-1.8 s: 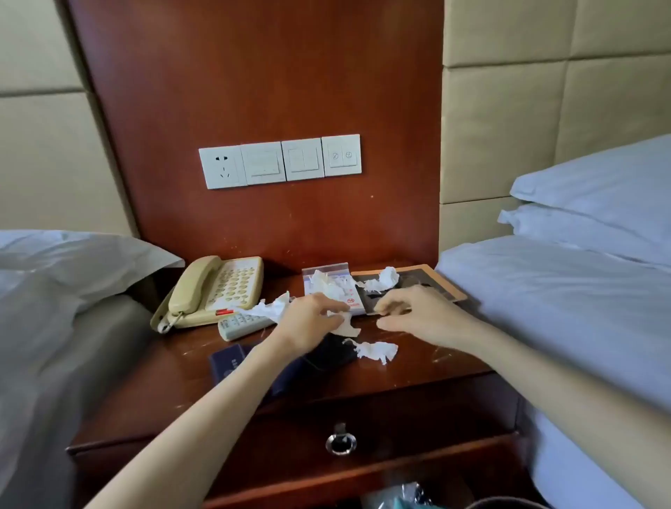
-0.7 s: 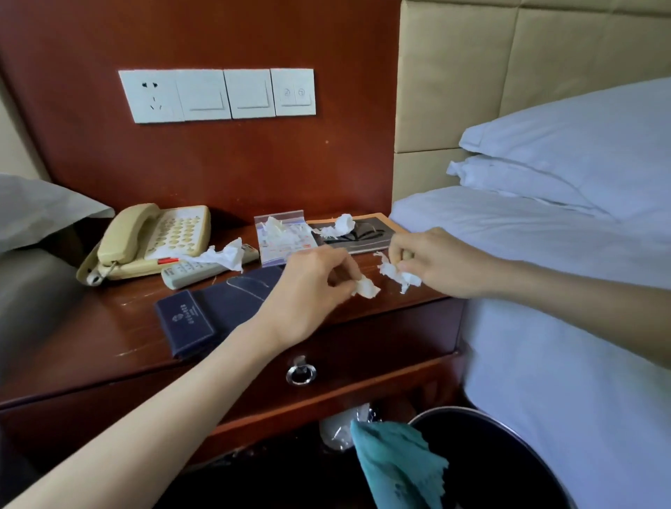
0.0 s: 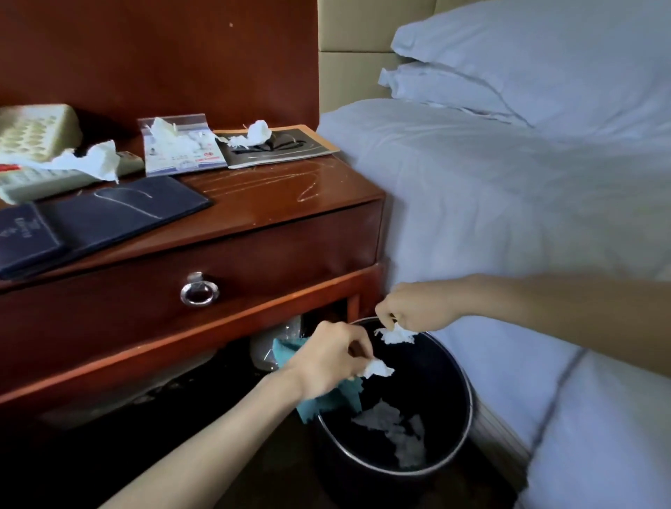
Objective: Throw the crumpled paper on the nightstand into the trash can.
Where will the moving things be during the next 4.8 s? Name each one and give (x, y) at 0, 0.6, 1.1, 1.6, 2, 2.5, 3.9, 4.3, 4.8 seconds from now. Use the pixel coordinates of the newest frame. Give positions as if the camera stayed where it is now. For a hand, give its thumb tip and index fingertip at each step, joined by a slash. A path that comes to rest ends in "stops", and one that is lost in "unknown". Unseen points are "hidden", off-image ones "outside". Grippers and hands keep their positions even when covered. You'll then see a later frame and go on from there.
long crumpled white paper: (93, 162) (93, 162) (93, 162) (107, 165) (127, 176) (115, 165) (336, 226) (379, 335) hidden
crumpled white paper: (170, 136) (170, 136) (170, 136) (170, 136) (164, 138) (172, 138) (373, 207) (395, 297) (414, 353)
left hand: (362, 363)/(368, 363) (332, 308)/(338, 307) (190, 154)/(199, 153) (76, 144)/(89, 133) (107, 163)/(121, 149) (82, 146)/(94, 144) (318, 219)/(326, 216) (374, 326)/(373, 325) (372, 368)/(368, 357)
right hand: (407, 308)/(394, 325) (380, 290)/(366, 293) (295, 139)/(288, 147) (205, 124)/(198, 128) (165, 140)/(148, 117) (182, 135)/(160, 135) (370, 202)/(355, 206) (398, 289)/(381, 294) (419, 330)/(399, 329)

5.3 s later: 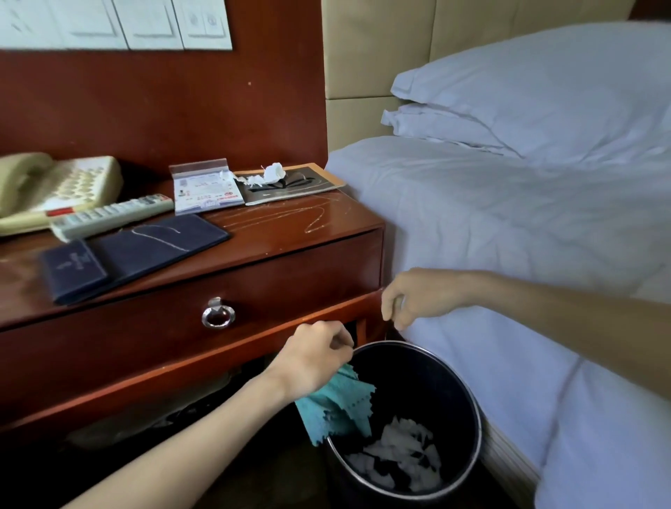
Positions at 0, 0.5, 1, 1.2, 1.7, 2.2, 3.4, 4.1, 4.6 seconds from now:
crumpled white paper: (269, 175) (269, 175) (269, 175) (269, 175) (262, 178) (262, 187) (329, 228) (402, 386) hidden
left hand: (350, 344)/(354, 344) (278, 196)/(288, 199) (191, 159)/(199, 158) (186, 159)/(193, 159) (200, 189)/(205, 178) (235, 180)/(241, 167) (305, 224)/(298, 228) (373, 390)/(381, 386) (343, 361)/(350, 357)
right hand: (395, 326)/(385, 320) (326, 177)/(320, 175) (279, 141)/(275, 140) (270, 149)/(264, 144) (259, 168)/(253, 155) (272, 177)/(263, 180) (338, 212)/(335, 213) (410, 364)/(400, 365) (389, 373)/(377, 361)

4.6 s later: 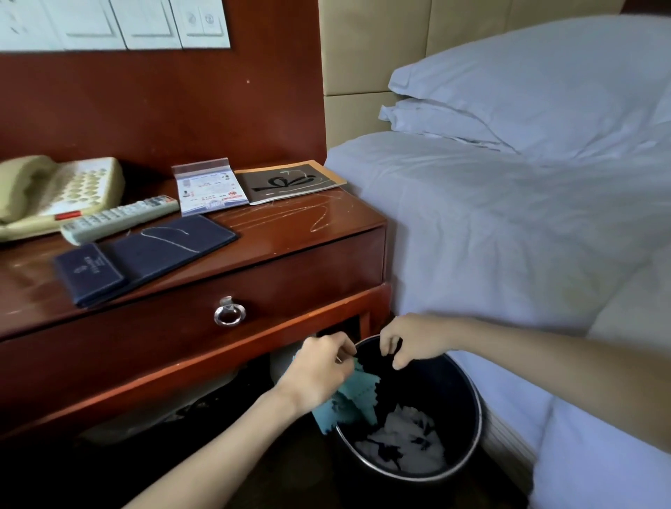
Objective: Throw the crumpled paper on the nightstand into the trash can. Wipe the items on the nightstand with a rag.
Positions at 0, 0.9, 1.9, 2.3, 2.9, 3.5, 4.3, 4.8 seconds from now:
teal cleaning rag: (348, 399) (321, 386) (227, 305) (159, 231) (62, 128) (77, 101) (145, 125) (144, 120)
left hand: (350, 354)/(356, 350) (311, 366)/(317, 365) (226, 268)/(222, 263) (175, 221)/(166, 204) (104, 158)/(83, 162) (78, 125)/(83, 123) (115, 256)/(115, 231) (111, 276)/(103, 237)
right hand: (393, 364)/(382, 353) (329, 382)/(325, 346) (257, 289)/(243, 262) (228, 224)/(213, 211) (147, 145)/(150, 155) (134, 120)/(151, 128) (179, 124)/(183, 126) (182, 122)/(178, 124)

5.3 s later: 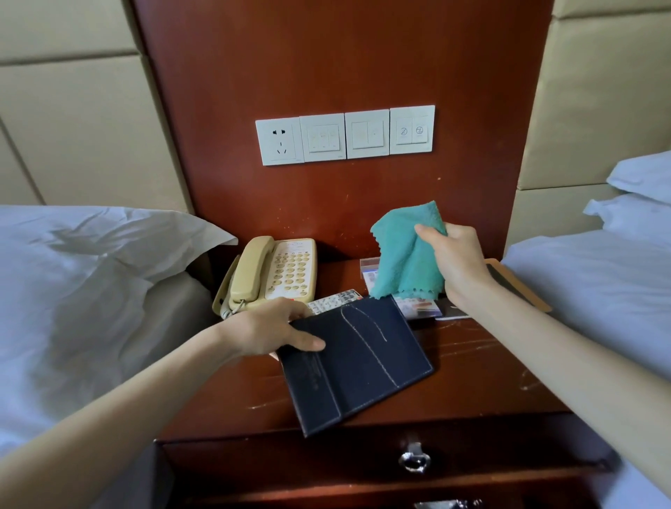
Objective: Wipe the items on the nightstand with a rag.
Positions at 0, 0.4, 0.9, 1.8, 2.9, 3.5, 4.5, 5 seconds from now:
teal cleaning rag: (408, 253) (378, 248) (341, 236) (301, 278) (345, 234) (320, 252) (280, 262) (238, 276)
navy leather notepad holder: (353, 360) (332, 320) (282, 314) (248, 297) (245, 286) (250, 262) (195, 305) (218, 304)
left hand: (324, 344)/(322, 332) (300, 310)/(308, 308) (278, 312)/(286, 300) (254, 310)/(260, 295) (255, 312)/(261, 290) (244, 302)/(250, 292) (217, 289)/(237, 279) unknown
right hand: (417, 223)/(412, 231) (381, 226)/(371, 225) (331, 265)/(313, 234) (304, 316)/(274, 286) (340, 249)/(342, 220) (317, 279)/(314, 238) (299, 299)/(279, 260) (250, 311)/(231, 274)

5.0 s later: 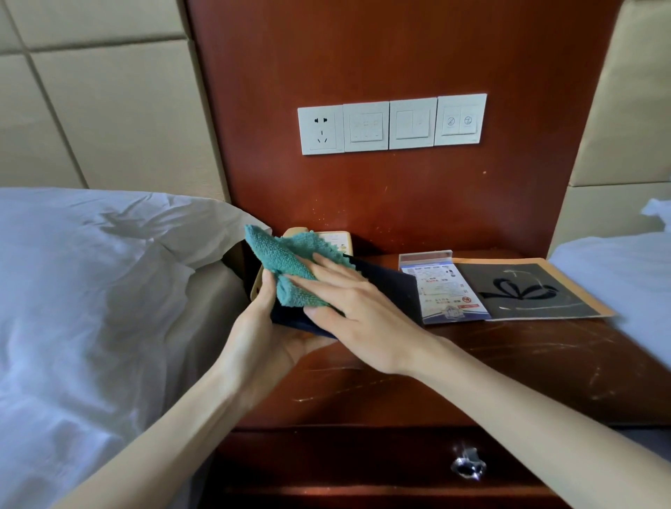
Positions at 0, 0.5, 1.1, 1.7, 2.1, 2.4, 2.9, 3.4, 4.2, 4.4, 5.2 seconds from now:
teal cleaning rag: (294, 264) (347, 273) (333, 305) (315, 268) (367, 254) (347, 275) (383, 230) (364, 292) (289, 306) (233, 310) (171, 319)
navy leather notepad holder: (317, 287) (317, 289) (298, 281) (345, 317) (331, 290) (298, 263) (327, 260) (280, 235) (173, 286) (71, 323) (29, 404)
right hand: (306, 301)/(285, 262) (372, 304)/(340, 277) (357, 346)/(323, 310) (339, 294)/(307, 265) (386, 285)/(364, 254) (365, 317)/(339, 277) (385, 258)/(375, 230) (359, 290)/(356, 256) (288, 292)/(290, 269) (238, 292)/(229, 274) (181, 303)/(163, 283)

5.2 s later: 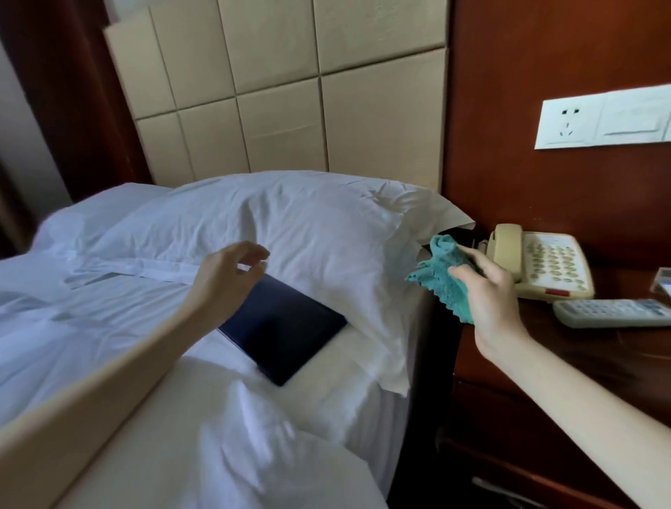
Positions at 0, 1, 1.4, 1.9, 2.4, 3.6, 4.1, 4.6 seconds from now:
teal cleaning rag: (443, 276) outside outside outside outside (665, 254) outside (670, 302)
white remote control: (612, 313) (612, 313) (666, 318) (654, 322) outside outside outside (623, 278)
left hand: (261, 262)/(268, 252) (609, 308)/(603, 290) (615, 330)/(598, 308) (624, 328)/(587, 317) (622, 286)/(659, 294) (617, 286)/(653, 296) (623, 284)/(634, 285) (598, 295)/(601, 294)
right hand: (450, 265)/(447, 244) outside outside outside outside outside/(655, 278) outside (659, 327)/(631, 301)

